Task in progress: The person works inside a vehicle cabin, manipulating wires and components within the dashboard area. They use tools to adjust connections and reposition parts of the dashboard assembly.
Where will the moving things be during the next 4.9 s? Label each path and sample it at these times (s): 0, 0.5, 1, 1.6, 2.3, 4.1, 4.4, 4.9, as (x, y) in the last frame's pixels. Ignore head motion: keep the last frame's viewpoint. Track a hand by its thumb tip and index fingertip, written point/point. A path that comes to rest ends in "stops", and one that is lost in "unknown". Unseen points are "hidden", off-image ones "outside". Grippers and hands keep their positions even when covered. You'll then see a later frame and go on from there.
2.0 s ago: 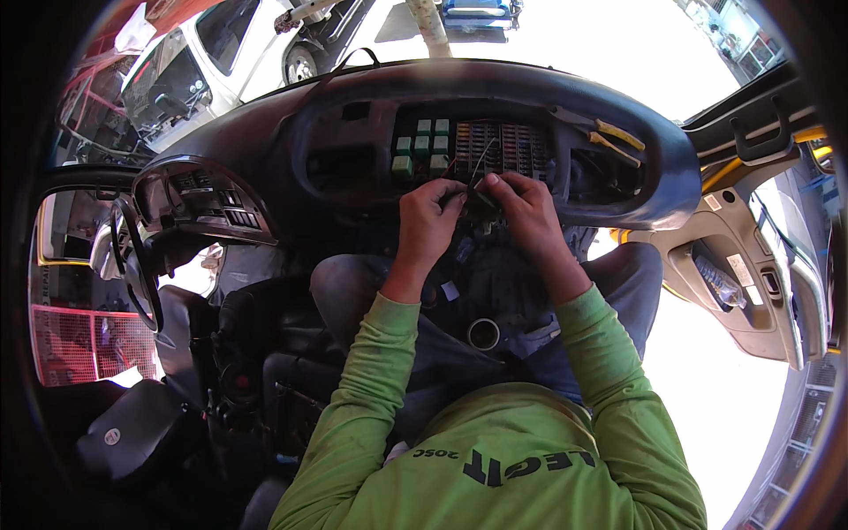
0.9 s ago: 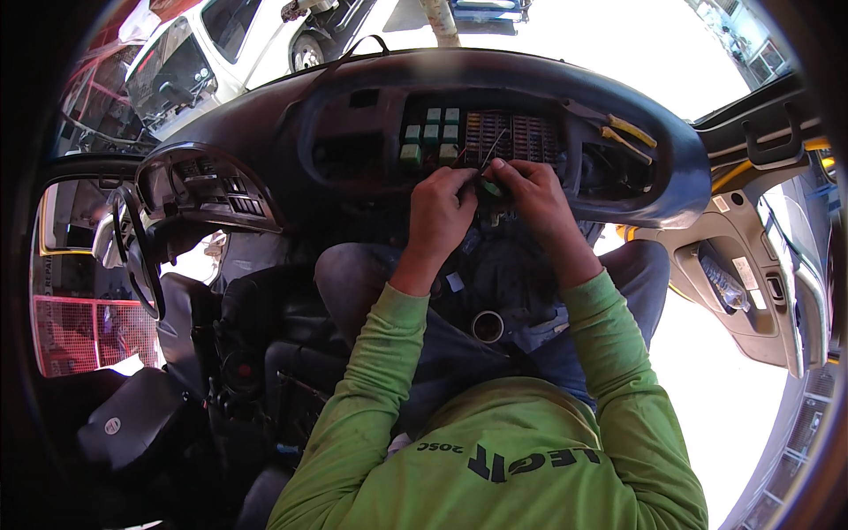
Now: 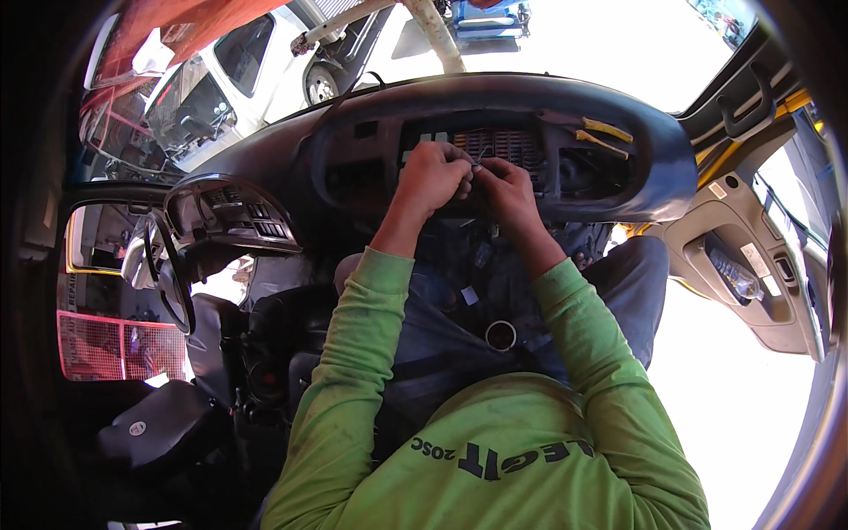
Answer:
roll of black electrical tape: (473, 183) (475, 155) (473, 195) (451, 162) hidden hidden hidden hidden
thin black wire: (476, 163) (465, 172) (474, 169) (464, 174) (474, 177) (498, 141) (487, 122) (407, 238)
left hand: (465, 166)/(470, 166) (464, 194)/(467, 185) (462, 177)/(461, 187) (465, 185)/(465, 189) (464, 188)/(457, 192) (481, 158)/(475, 155) (456, 128)/(454, 130) (477, 123)/(479, 125)
right hand: (476, 165)/(473, 168) (472, 154)/(463, 159) (480, 173)/(477, 196) (466, 162)/(462, 151) (472, 183)/(467, 191) (497, 284)/(492, 274) (555, 287)/(554, 276) (562, 286)/(562, 278)

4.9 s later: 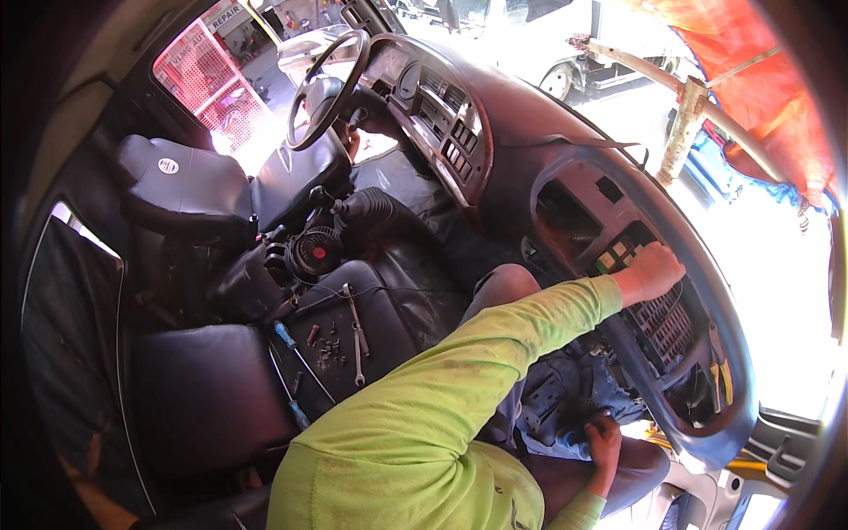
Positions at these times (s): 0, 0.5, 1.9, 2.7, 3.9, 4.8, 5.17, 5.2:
yellow-handled pliers: (718, 371) (718, 371) (718, 371) (718, 371) (371, 288) (376, 327) stops
thin black wire: (488, 286) (377, 289) stops
left hand: (671, 275)/(669, 276) (679, 313)/(682, 296) (597, 411)/(599, 399) (344, 306)/(338, 301) (388, 301)/(379, 286) (387, 331)/(370, 321) (305, 316)/(287, 309) (298, 313)/(280, 307)
right hand: (589, 429)/(593, 423) (577, 431)/(579, 423) (622, 396)/(610, 379) (634, 419)/(638, 411) (711, 342)/(727, 326) (724, 271)/(728, 265) (736, 275)/(738, 270) (735, 277)/(737, 271)

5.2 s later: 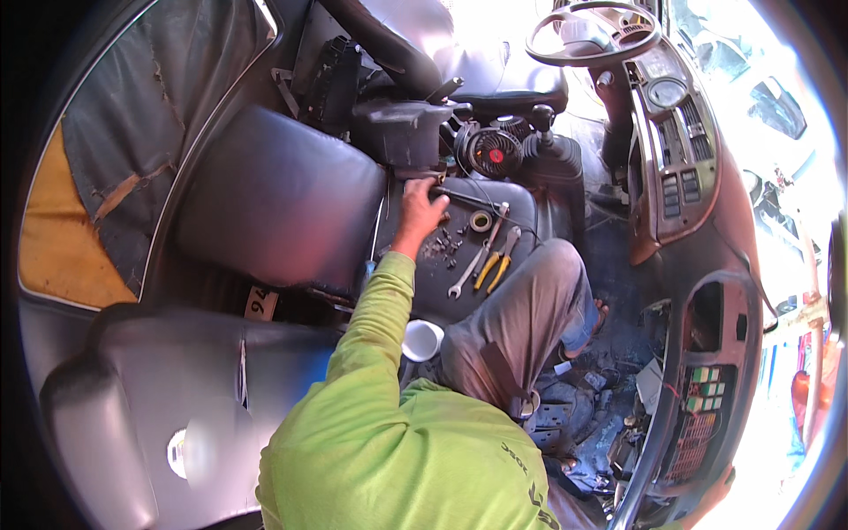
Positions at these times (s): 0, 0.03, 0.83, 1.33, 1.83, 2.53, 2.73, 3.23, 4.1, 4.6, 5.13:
dark plastic dashboard cover panel: (334, 82) (334, 82) (334, 82) (334, 79) (320, 66) (326, 63) (334, 54) (327, 67) (365, 38) (410, 11) (453, 21)
left hand: (446, 199)/(433, 180) (440, 191)/(427, 173) (319, 92)/(306, 87) (324, 95)/(308, 97) (334, 86)/(334, 85) (310, 80)/(304, 83) (320, 76)/(316, 80) (292, 71)/(285, 73) unknown
right hand: (734, 466)/(736, 464) (732, 467)/(736, 465) (744, 412)/(749, 410) (771, 334)/(772, 334) (750, 331)/(751, 329) (760, 349)/(763, 342) (752, 355)/(758, 345) (706, 407)/(719, 398) (725, 461)/(741, 456) (690, 489)/(717, 479) (676, 517)/(696, 489)

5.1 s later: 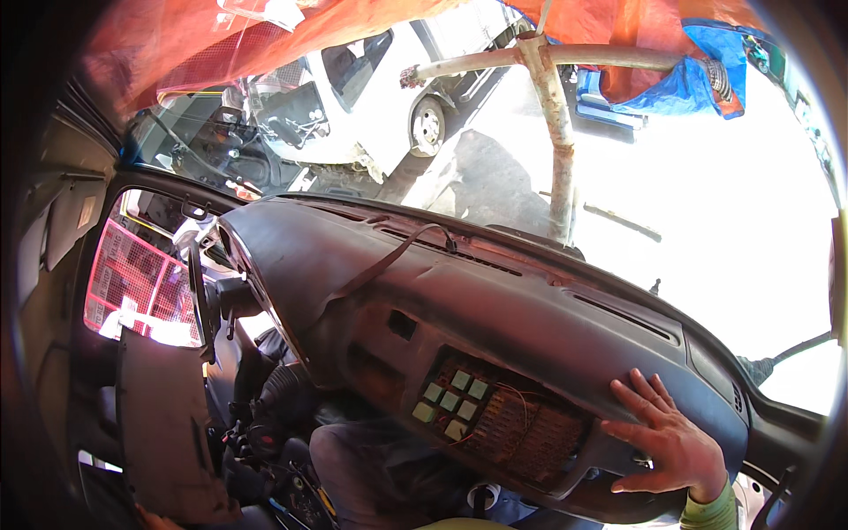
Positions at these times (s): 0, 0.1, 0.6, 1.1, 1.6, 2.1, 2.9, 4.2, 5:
dark plastic dashboard cover panel: (166, 424) (165, 423) (159, 413) (153, 405) (161, 399) (166, 391) (163, 427) (425, 482) outside
left hand: (134, 500)/(129, 503) (134, 498)/(127, 500) (118, 491)/(106, 485) (94, 439)/(86, 422) (106, 427)/(98, 413) (109, 429)/(101, 415) (139, 507)/(131, 502) outside/(290, 520) (302, 398)/(304, 398)
right hand: (613, 489)/(608, 427) (621, 498)/(609, 444) (636, 505)/(615, 454) (639, 404)/(661, 342) (640, 400)/(663, 340) (639, 399)/(660, 340) (505, 434)/(507, 397) (413, 454)/(410, 418) (413, 517)/(402, 508)

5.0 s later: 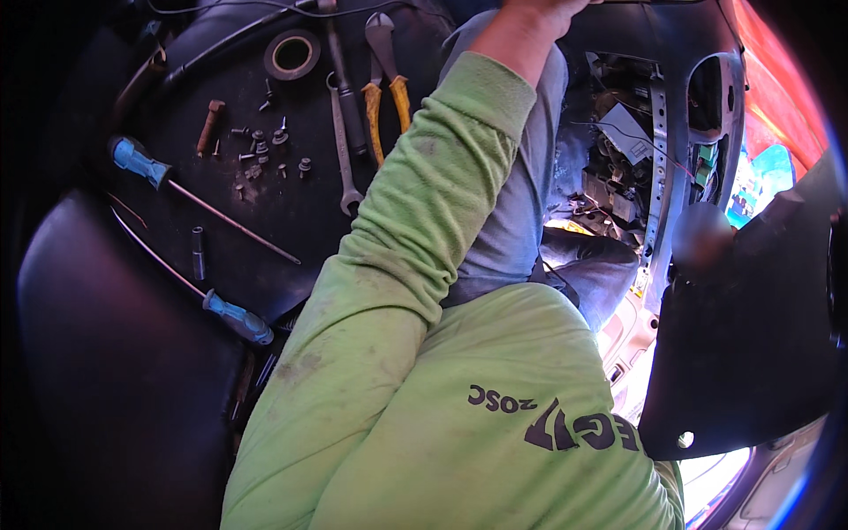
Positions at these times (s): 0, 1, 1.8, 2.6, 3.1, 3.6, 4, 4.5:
dark plastic dashboard cover panel: (749, 325) (713, 243) (613, 171) (633, 281) (620, 193) (632, 187) (633, 208) (618, 200)
thin black wire: (603, 126) hidden hidden (556, 21) (574, 45) (581, 125) stops
left hand: outside (658, 10)/(656, 12) (552, 48)/(563, 67) (609, 64)/(599, 59) (615, 105)/(614, 94) (616, 163)/(644, 155) (624, 162)/(642, 155) (627, 153)/(637, 139)
right hand: (733, 253)/(723, 239) (650, 234)/(613, 213) (644, 329)/(659, 314) (637, 312)/(647, 314) (617, 229)/(630, 224) (630, 201)/(640, 198) (646, 226)/(656, 222) (611, 231)/(604, 237)

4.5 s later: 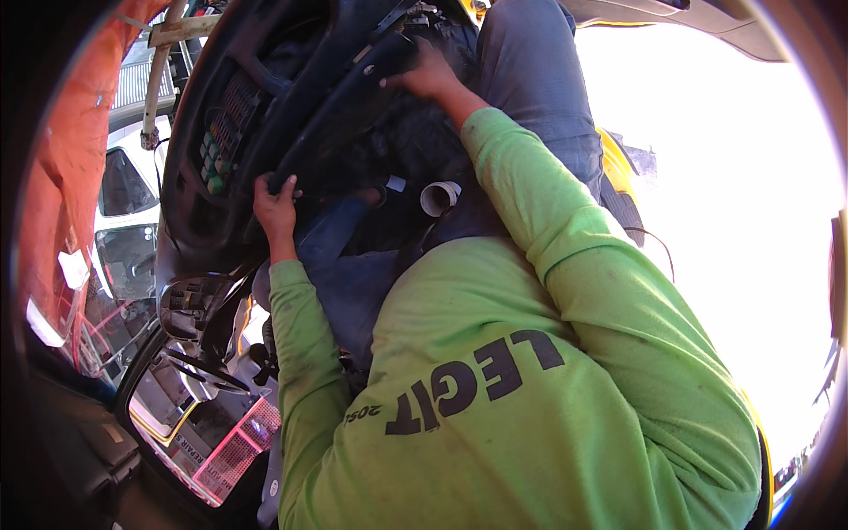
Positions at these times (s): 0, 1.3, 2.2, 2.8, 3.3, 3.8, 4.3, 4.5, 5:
dark plastic dashboard cover panel: (342, 113) (364, 129) (360, 104) (339, 118) (332, 108) (334, 107) (334, 115) (328, 102) (329, 100)
left hand: (293, 176)/(278, 174) (310, 193)/(343, 178) (349, 186)/(351, 155) (320, 194)/(323, 158) (314, 177)/(321, 144) (313, 183)/(316, 147) (313, 188)/(313, 157) (311, 175)/(315, 145) (309, 171)/(314, 143)
right hand: (385, 78)/(418, 44) (399, 48)/(426, 32) (426, 4)/outside (416, 27)/(430, 17) (420, 29)/(431, 11) (434, 18)/(451, 12) (433, 13)/(445, 12) (428, 1)/(443, 7) (429, 9)/(441, 6)

